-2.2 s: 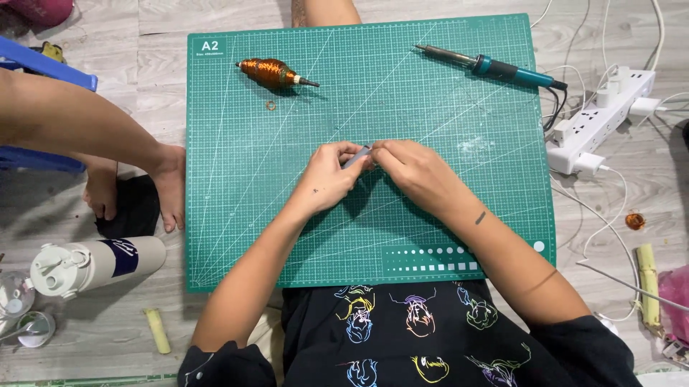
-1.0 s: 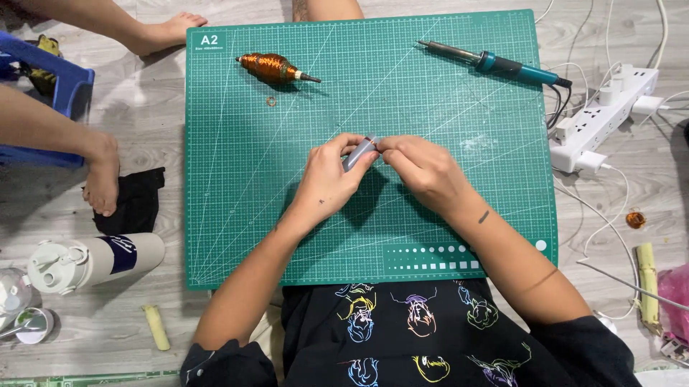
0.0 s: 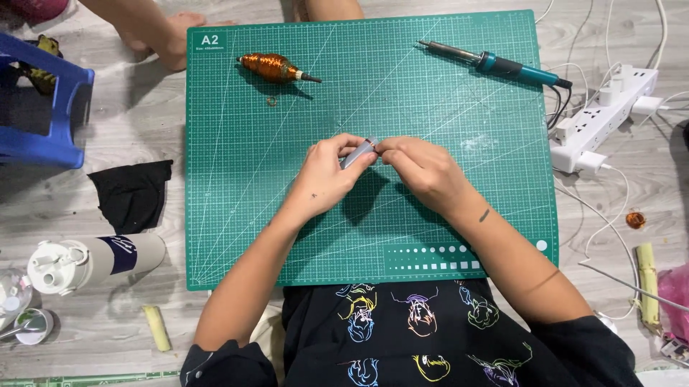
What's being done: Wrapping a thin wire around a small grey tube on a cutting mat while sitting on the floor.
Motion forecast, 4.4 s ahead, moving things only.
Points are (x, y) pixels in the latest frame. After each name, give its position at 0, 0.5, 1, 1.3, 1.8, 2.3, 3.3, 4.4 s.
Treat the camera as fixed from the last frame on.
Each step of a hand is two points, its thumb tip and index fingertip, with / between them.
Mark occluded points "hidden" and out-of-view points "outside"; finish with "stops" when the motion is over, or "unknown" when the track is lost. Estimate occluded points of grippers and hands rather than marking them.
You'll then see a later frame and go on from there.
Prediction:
small grey tube: (355, 156) (354, 156) (354, 156) (353, 154) (356, 159) (360, 156) (345, 141) (311, 125)
thin copper wire: (371, 144) (369, 145) (369, 144) (370, 141) (377, 149) (378, 142) (361, 133) (323, 111)
left hand: (369, 158)/(365, 147) (366, 157)/(361, 148) (366, 157)/(361, 148) (367, 155)/(362, 145) (373, 162)/(375, 145) (378, 158)/(373, 138) (354, 135)/(360, 127) (316, 112)/(327, 103)
right hand: (381, 149)/(383, 155) (376, 149)/(378, 149) (375, 150)/(377, 147) (380, 144)/(382, 153) (389, 151)/(393, 162) (390, 142)/(391, 155) (378, 154)/(380, 143) (410, 128)/(402, 124)

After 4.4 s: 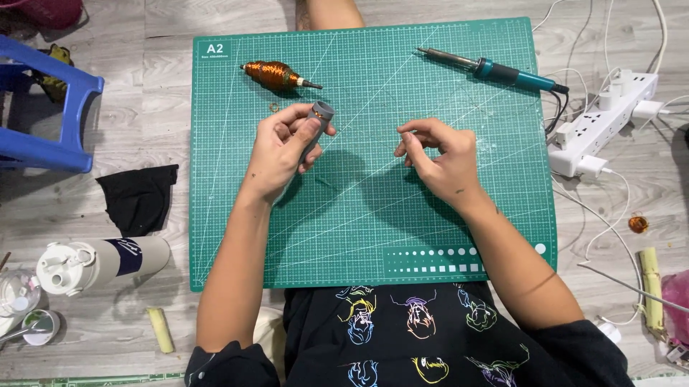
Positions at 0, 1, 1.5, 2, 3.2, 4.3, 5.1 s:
small grey tube: (311, 129) (286, 111) (281, 111) (343, 151) (351, 182) (366, 174) (374, 180)
thin copper wire: (322, 116) (294, 97) (288, 97) (356, 148) (374, 171) (378, 170) (386, 174)
left hand: (315, 117)/(327, 108) (286, 98)/(292, 87) (279, 98)/(290, 90) (354, 154)/(361, 140) (362, 160)/(367, 174) (375, 177)/(362, 169) (386, 185)/(379, 162)
right hand: (407, 132)/(399, 128) (401, 133)/(392, 133) (422, 144)/(400, 146) (406, 161)/(396, 124) (382, 153)/(377, 155) (385, 152)/(377, 154) (394, 155)/(382, 157)

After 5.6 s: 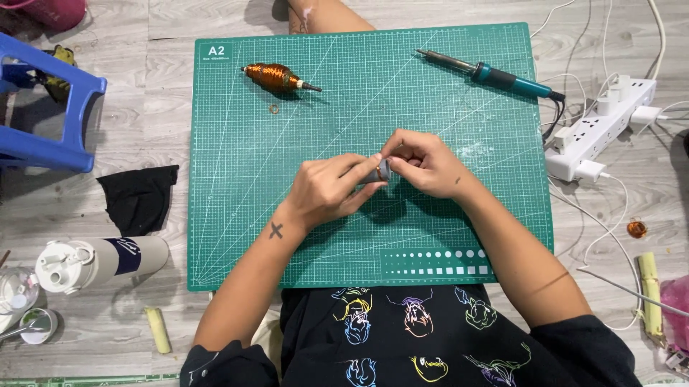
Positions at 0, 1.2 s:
small grey tube: (371, 174) (344, 146)
thin copper wire: (380, 170) (357, 136)
left hand: (379, 179)/(380, 158) (352, 150)/(352, 130)

